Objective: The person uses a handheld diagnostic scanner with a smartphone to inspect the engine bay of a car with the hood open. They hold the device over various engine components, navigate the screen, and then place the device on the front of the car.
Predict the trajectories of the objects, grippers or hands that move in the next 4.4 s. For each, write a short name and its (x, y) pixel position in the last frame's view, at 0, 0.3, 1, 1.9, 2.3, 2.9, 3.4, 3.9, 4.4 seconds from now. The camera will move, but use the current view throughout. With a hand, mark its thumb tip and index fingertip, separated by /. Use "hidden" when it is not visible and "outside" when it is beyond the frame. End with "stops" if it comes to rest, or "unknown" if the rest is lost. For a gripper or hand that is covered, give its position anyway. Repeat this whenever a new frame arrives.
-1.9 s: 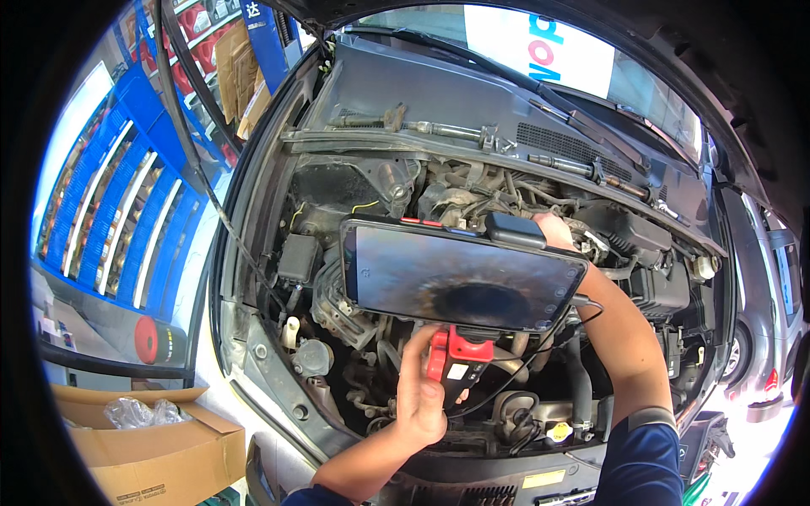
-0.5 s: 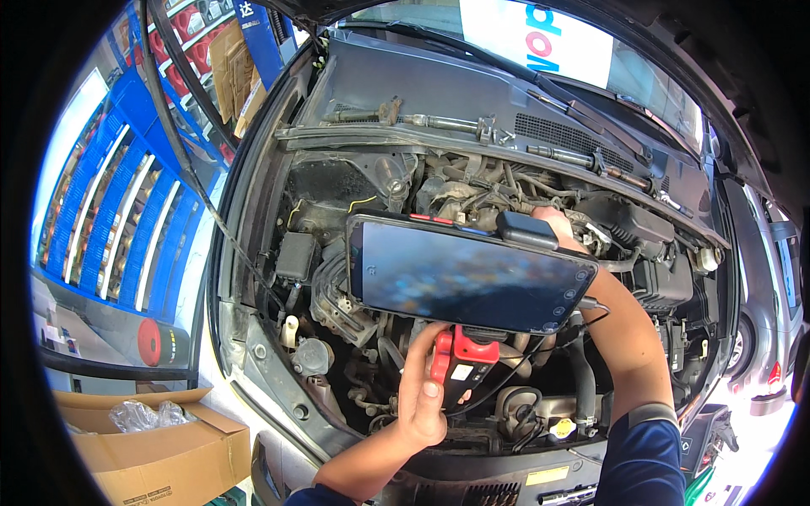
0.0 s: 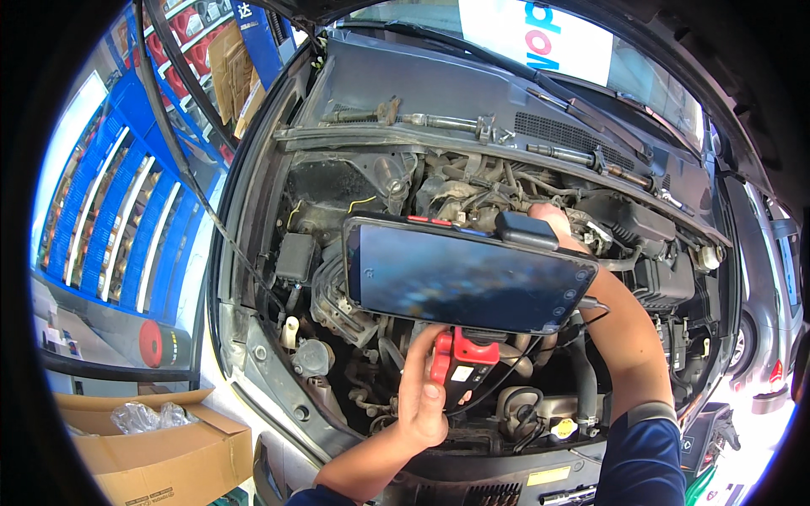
black flexible borescope probe cable: (537, 344) (532, 349) (531, 348) (528, 348) (524, 350) (515, 359) (515, 359) (522, 353) (522, 352)
left hand: (430, 390)/(434, 321) (433, 396)/(436, 327) (435, 396)/(438, 330) (433, 391)/(436, 325) (433, 389)/(435, 326) (441, 398)/(441, 339) (442, 400)/(442, 342) (440, 392)/(442, 331) (439, 387)/(439, 324)

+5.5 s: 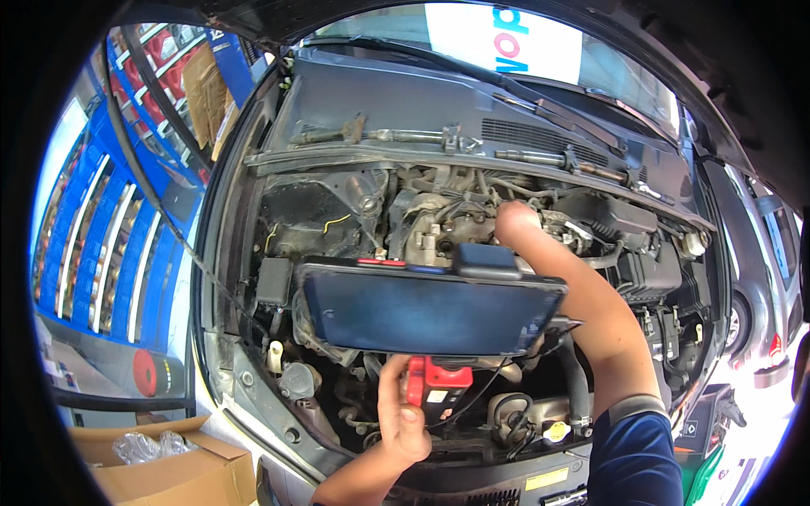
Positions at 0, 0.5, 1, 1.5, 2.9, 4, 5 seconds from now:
red and black borescope with mounted smartphone: (433, 333) (397, 333) (450, 301) (432, 284) (439, 288) stops
black flexible borescope probe cable: (500, 369) (600, 339) (595, 328) (597, 327) (580, 327) stops
left hand: (409, 415)/(404, 349) (376, 407)/(389, 341) (434, 382)/(438, 320) (415, 347)/(427, 305) (422, 360)/(429, 316) (423, 363)/(426, 317) (426, 363)/(424, 313)
right hand: (508, 228)/(508, 223) (595, 212)/(593, 211) (590, 219)/(589, 218) (583, 220)/(583, 219) (549, 236)/(551, 234) (540, 242)/(541, 238) (539, 242)/(541, 237)

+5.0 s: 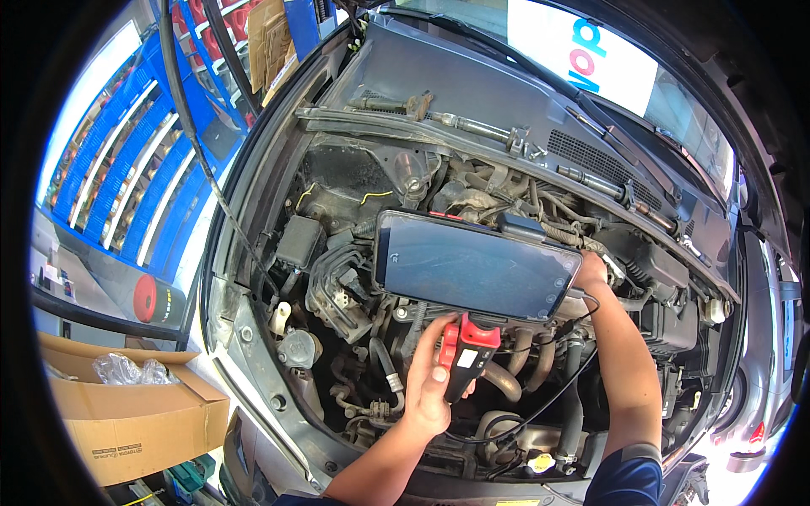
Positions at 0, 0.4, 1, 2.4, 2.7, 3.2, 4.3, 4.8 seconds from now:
red and black borescope with mounted smartphone: (473, 296) (470, 300) (467, 298) (447, 304) (455, 304) (472, 304) stops
black flexible borescope probe cable: (586, 361) (586, 362) (591, 359) (631, 373) (621, 368) (612, 369) (607, 369) (604, 368)
left hand: (440, 369)/(447, 313) (437, 375)/(446, 325) (435, 373)/(446, 325) (420, 371)/(436, 316) (427, 374)/(436, 316) (437, 375)/(447, 321) stops
right hand: (573, 267)/(576, 263) (575, 268)/(578, 263) (579, 266)/(582, 262) (652, 274)/(653, 274) (636, 274)/(636, 273) (620, 277)/(623, 276) (611, 280)/(614, 277) (608, 279)/(611, 277)

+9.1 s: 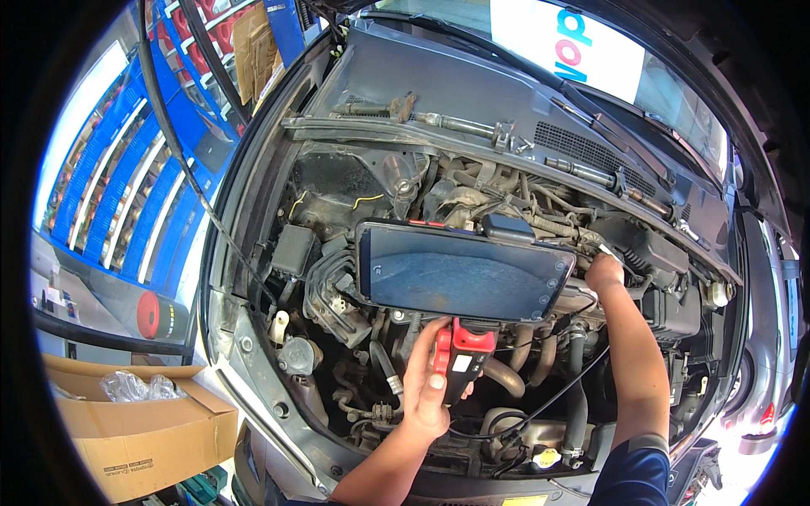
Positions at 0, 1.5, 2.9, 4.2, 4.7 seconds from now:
red and black borescope with mounted smartphone: (466, 302) (465, 311) (502, 422) outside outside
black flexible borescope probe cable: (596, 358) (598, 358) outside outside (614, 484)
left hand: (437, 376)/(437, 317) (440, 383)/(441, 331) (409, 504)/(505, 424) outside outside
right hand: (593, 270)/(597, 266) (593, 267)/(598, 263) outside outside (614, 480)/(608, 481)

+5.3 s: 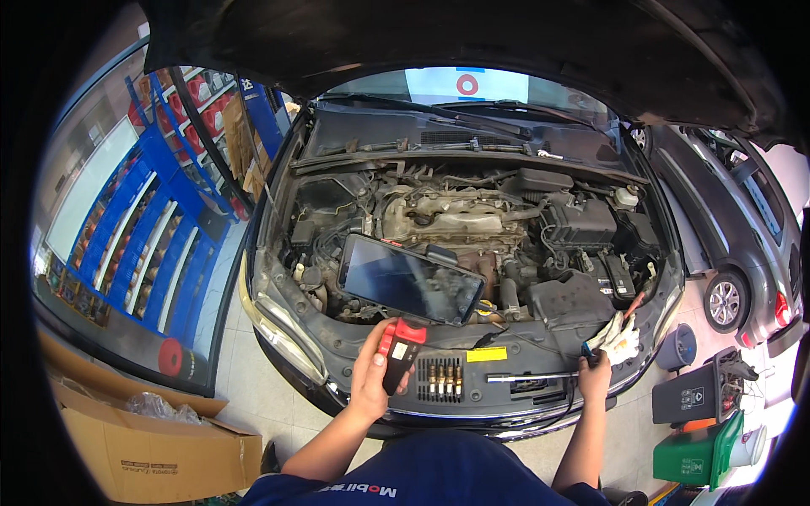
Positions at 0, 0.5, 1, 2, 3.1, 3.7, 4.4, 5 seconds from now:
red and black borescope with mounted smartphone: (408, 305) (420, 311) (423, 313) (409, 312) (378, 280) (308, 284) (327, 254) (361, 253)
black flexible borescope probe cable: (589, 367) (567, 387) (567, 400) (545, 435) (635, 410) (585, 352) (597, 337) (596, 361)
left hand: (379, 351)/(396, 319) (391, 349)/(405, 324) (398, 351)/(405, 324) (387, 346)/(397, 323) (345, 327)/(381, 323) (278, 329)/(303, 305) (295, 293)/(322, 280) (330, 285)/(347, 271)
right hand: (583, 360)/(592, 354) (569, 372)/(579, 364) (569, 375)/(571, 376) (546, 436)/(550, 434) (643, 402)/(641, 404) (590, 332)/(595, 337) (596, 329)/(598, 336) (600, 347)/(603, 349)

